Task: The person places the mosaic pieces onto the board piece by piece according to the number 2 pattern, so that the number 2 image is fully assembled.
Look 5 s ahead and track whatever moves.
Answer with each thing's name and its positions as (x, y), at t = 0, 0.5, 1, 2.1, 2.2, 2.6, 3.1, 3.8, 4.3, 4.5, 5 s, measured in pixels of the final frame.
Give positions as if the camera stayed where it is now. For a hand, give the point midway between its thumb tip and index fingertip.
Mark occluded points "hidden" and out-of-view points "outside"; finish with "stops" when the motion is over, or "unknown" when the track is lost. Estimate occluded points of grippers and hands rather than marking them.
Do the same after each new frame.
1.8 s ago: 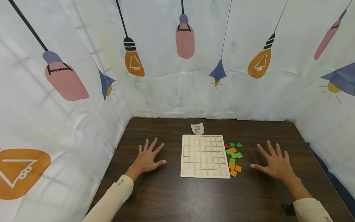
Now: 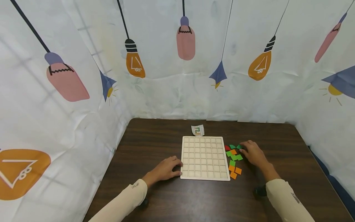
dark green quarter-circle tile: (239, 147) (239, 147) (239, 147) (240, 146) (240, 146) (241, 147) (242, 148) (241, 147) (235, 147) (234, 147) (230, 148)
right hand: (236, 149) (234, 148) (235, 148) (237, 148) (237, 148) (238, 149) (239, 149) (236, 150) (230, 149) (229, 150) (225, 150)

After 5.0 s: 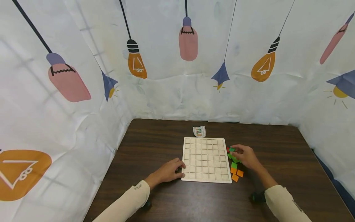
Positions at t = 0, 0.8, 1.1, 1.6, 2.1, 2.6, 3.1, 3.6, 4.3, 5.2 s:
dark green quarter-circle tile: (232, 150) (225, 151) (222, 150) (217, 148) (214, 146) (211, 146) stops
right hand: (227, 152) (220, 154) (217, 153) (214, 150) (210, 148) (206, 149) (205, 148) (205, 148) (205, 148) (212, 149)

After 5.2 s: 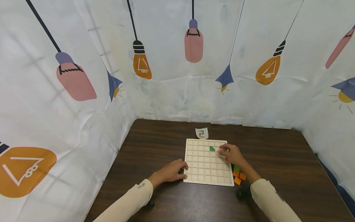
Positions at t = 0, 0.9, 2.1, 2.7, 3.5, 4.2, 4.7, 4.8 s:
right hand: (215, 151) (240, 163) stops

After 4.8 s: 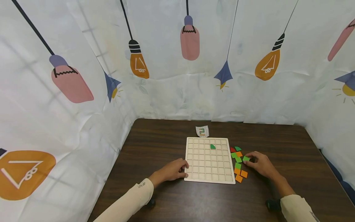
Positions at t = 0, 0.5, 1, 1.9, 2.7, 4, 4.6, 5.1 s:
light green square tile: (246, 159) (244, 157) (237, 157) (223, 152) (214, 146) (208, 146) stops
right hand: (241, 161) (239, 159) (232, 159) (217, 154) (208, 148) (201, 148) stops

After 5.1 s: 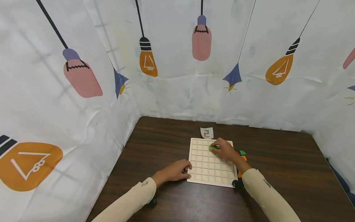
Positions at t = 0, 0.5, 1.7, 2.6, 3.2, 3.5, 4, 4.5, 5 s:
right hand: (206, 150) (206, 150) (225, 152) (242, 161) stops

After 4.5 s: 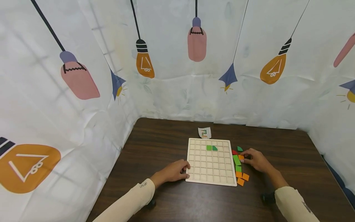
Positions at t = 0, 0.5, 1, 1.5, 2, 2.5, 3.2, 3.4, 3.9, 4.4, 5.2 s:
orange square tile: (241, 157) (242, 158) (242, 157) (243, 155) (243, 154) (241, 153) (234, 152) (231, 151) (225, 150) (221, 148) (213, 147)
right hand: (237, 159) (238, 159) (238, 159) (239, 157) (239, 156) (237, 155) (230, 153) (227, 153) (221, 152) (217, 150) (208, 149)

